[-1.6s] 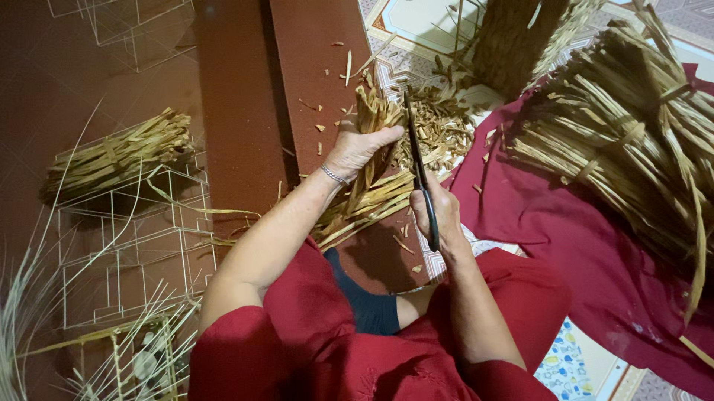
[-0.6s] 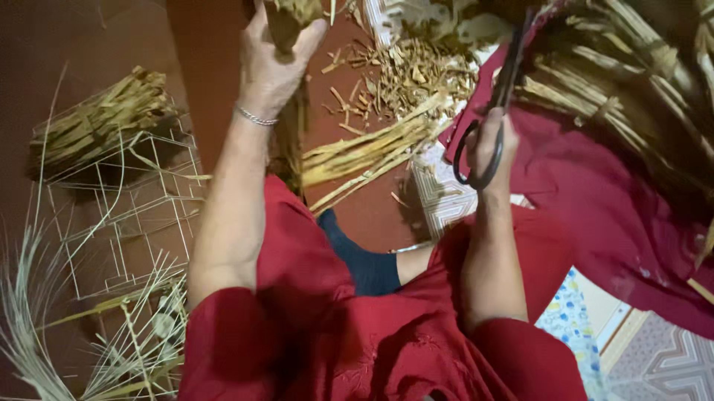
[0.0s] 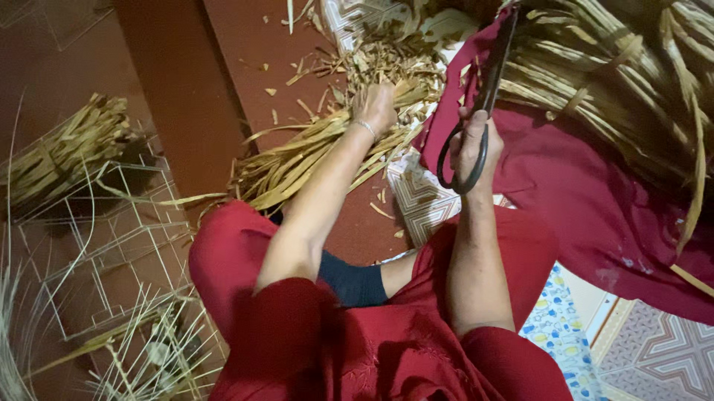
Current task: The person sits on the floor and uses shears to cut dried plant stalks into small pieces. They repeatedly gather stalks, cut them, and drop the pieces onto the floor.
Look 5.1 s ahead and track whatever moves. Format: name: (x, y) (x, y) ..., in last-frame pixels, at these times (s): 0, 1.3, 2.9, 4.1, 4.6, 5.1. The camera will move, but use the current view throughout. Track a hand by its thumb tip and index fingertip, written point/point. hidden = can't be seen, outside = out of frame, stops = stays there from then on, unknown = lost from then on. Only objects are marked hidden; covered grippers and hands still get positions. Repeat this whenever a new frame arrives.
black-handled metal shears: (482, 108) (434, 133) (376, 153) (384, 165) (392, 165) (395, 181)
thick bunch of dried stalks: (329, 139) (355, 156) (315, 136) hidden hidden (269, 102)
left hand: (385, 107)/(390, 99) (381, 161)/(384, 138) (344, 101)/(344, 92) unknown
right hand: (484, 111)/(460, 116) (394, 150)/(415, 122) (376, 170)/(375, 141) (397, 174)/(389, 152) (404, 178)/(397, 158) (298, 153)/(311, 47)

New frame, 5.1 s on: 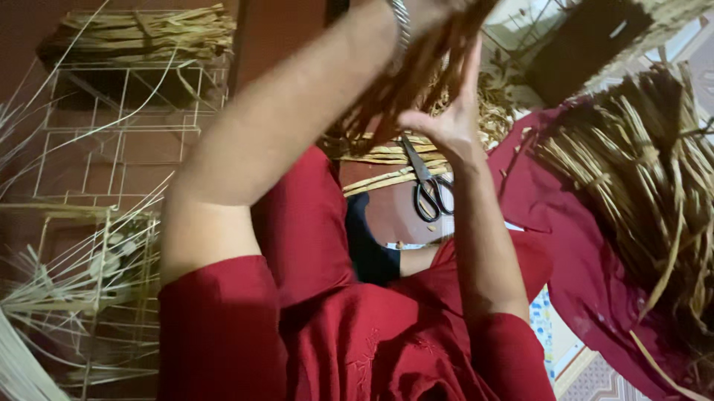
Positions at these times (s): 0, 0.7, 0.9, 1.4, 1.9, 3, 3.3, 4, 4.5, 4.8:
thick bunch of dried stalks: (418, 67) (578, 146) (586, 157) (672, 131) (532, 83) (430, 132) (423, 134) (408, 141) (396, 136) (420, 134)
left hand: (558, 1)/outside (458, 192)/(485, 168) (452, 191)/(477, 157) (495, 174)/(509, 94) (576, 69)/(561, 46) (382, 114)/(411, 118) (420, 138)/(428, 141) (385, 121)/(424, 127) (367, 118)/(420, 117) (377, 125)/(413, 131)
right hand: (406, 121)/(462, 46) (695, 115)/(675, 121) (704, 146)/(690, 149) outside (545, 70)/outside (498, 126)/(499, 122) (487, 136)/(495, 136) (450, 181)/(458, 166) (420, 190)/(420, 162) (469, 144)/(472, 140)

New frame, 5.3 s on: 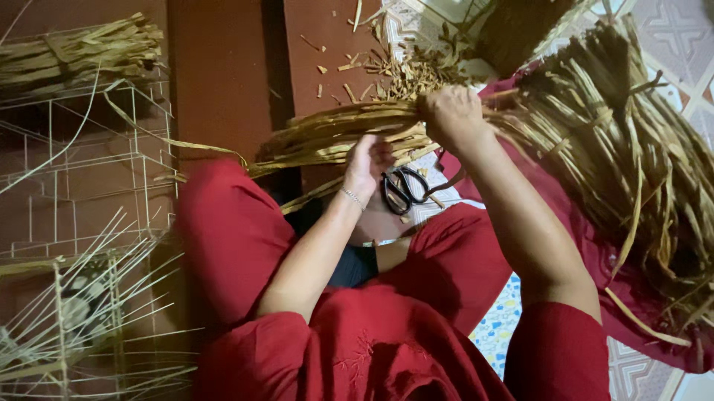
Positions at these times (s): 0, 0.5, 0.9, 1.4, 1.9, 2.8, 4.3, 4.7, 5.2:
black-handled metal shears: (398, 182) (398, 182) (398, 182) (397, 176) (411, 178) (502, 157) (500, 163) (485, 160) (479, 173)
thick bunch of dried stalks: (379, 120) (387, 115) (407, 60) (368, 53) (370, 50) (412, 93) (404, 103) (395, 114) (380, 92)
left hand: (374, 136)/(384, 140) (402, 126)/(397, 42) (404, 87)/(399, 48) (392, 39)/(390, 51) (391, 58)/(383, 59) (424, 104)/(428, 91) (407, 125)/(420, 104) (402, 136)/(417, 112) (393, 113)/(403, 95)
right hand: (428, 112)/(431, 110) (411, 109)/(406, 90) (490, 68)/outside (402, 198)/(413, 184) (411, 195)/(424, 175) (474, 196)/(502, 137) (478, 184)/(496, 146) (465, 182)/(481, 147) (491, 181)/(452, 163)

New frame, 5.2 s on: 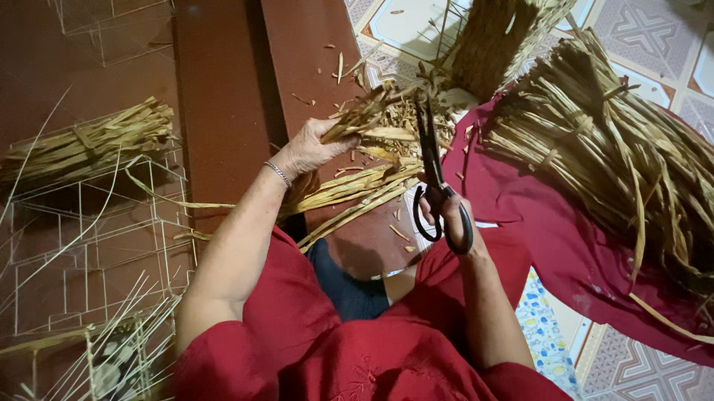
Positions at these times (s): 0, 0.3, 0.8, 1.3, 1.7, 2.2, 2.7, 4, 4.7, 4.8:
black-handled metal shears: (435, 180) (429, 169) (429, 194) (424, 165) (409, 194) (394, 194) (381, 187) (375, 190) (363, 210) (357, 212)
thick bunch of dried stalks: (340, 128) (345, 136) (297, 107) (299, 109) (294, 112) (296, 116) (305, 119) (257, 116) (240, 120) (235, 122)
left hand: (355, 144)/(362, 126) (357, 150)/(365, 137) (313, 104)/(306, 122) (313, 110)/(310, 129) (315, 110)/(309, 129) (324, 124)/(320, 117) (333, 131)/(331, 112) (278, 114)/(280, 110) (255, 112)/(228, 96) (253, 107)/(206, 89)
right hand: (450, 185)/(421, 177) (437, 173)/(414, 169) (440, 209)/(417, 183) (426, 175)/(411, 161) (404, 217)/(404, 185) (392, 220)/(397, 186) (383, 203)/(377, 180) (398, 188)/(358, 188) (357, 227)/(370, 209) (364, 230)/(369, 209)

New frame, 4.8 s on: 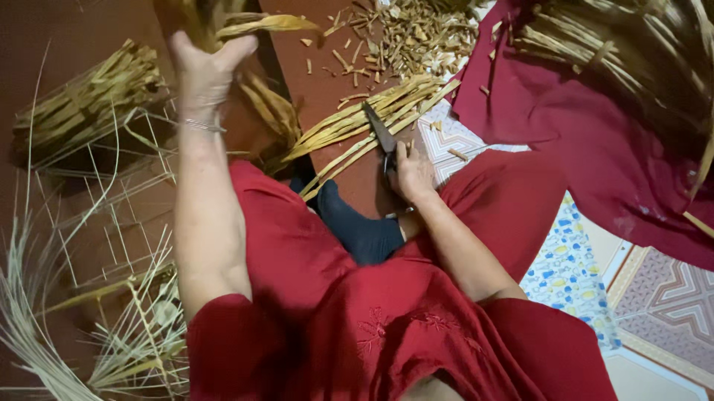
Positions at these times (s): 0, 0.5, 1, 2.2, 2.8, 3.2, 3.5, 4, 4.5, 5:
black-handled metal shears: (388, 149) (397, 162) (397, 162) (397, 162) (377, 150) (464, 105) (488, 96) (484, 89) (483, 91) (442, 114)
thick bunch of dried stalks: (229, 61) (375, 58) (609, 96) (566, 141) stops
thin bunch of dried stalks: (357, 120) (357, 120) (357, 120) (357, 120) (338, 130) (330, 104) (335, 117) (345, 114) (335, 127) (343, 109)
left hand: (243, 39)/(188, 23) (392, 73)/(385, 59) (437, 120)/(442, 53) (355, 163)/(332, 109) (345, 150)/(335, 132) (341, 125)/(332, 113) (345, 122)/(336, 121) (358, 91)/(358, 96) (410, 134)/(402, 126) (400, 86)/(397, 82)
right hand: (397, 168)/(401, 145) (351, 128)/(377, 77) (678, 78)/(660, 76) (497, 176)/(508, 171) (382, 170)/(394, 144) (474, 112)/(458, 121) (483, 99)/(472, 107) (482, 98)/(463, 107) (491, 98)/(465, 101) (462, 115)/(446, 125)

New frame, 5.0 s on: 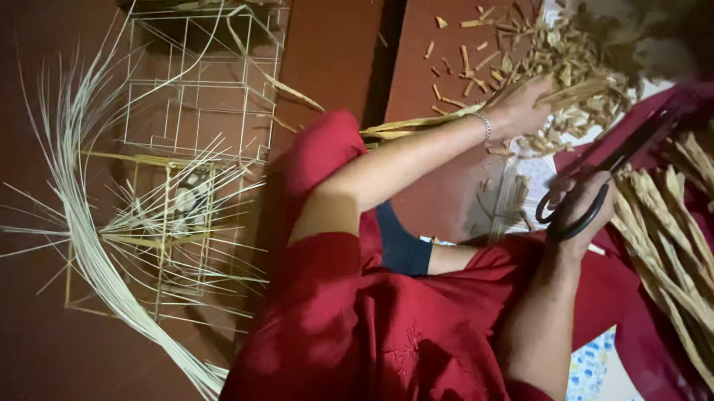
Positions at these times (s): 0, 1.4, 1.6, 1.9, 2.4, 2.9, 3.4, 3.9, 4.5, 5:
black-handled metal shears: (602, 173) (651, 161) (648, 160) (631, 152) (660, 157) (677, 155) (624, 145) (623, 149) (695, 165) (674, 156)
thin bunch of dried stalks: (485, 111) (642, 124) (634, 128) (636, 125) (517, 115) (498, 121) (595, 113) (593, 117) (501, 126) (520, 124)
left hand: (547, 105)/(546, 99) (575, 95)/(573, 91) (574, 99)/(564, 100) (574, 93)/(563, 98) (505, 91)/(496, 85) (500, 114)/(496, 107) (555, 82)/(553, 77) (557, 95)/(556, 91) (511, 117)/(510, 114) (527, 102)/(524, 100)
right hand: (609, 173)/(580, 173) (586, 173)/(558, 134) (582, 169)/(554, 138) (573, 157)/(547, 147) (614, 156)/(583, 149) (625, 153)/(587, 147) (575, 146)/(547, 156) (573, 150)/(549, 150) (654, 166)/(602, 149) (614, 153)/(581, 163)

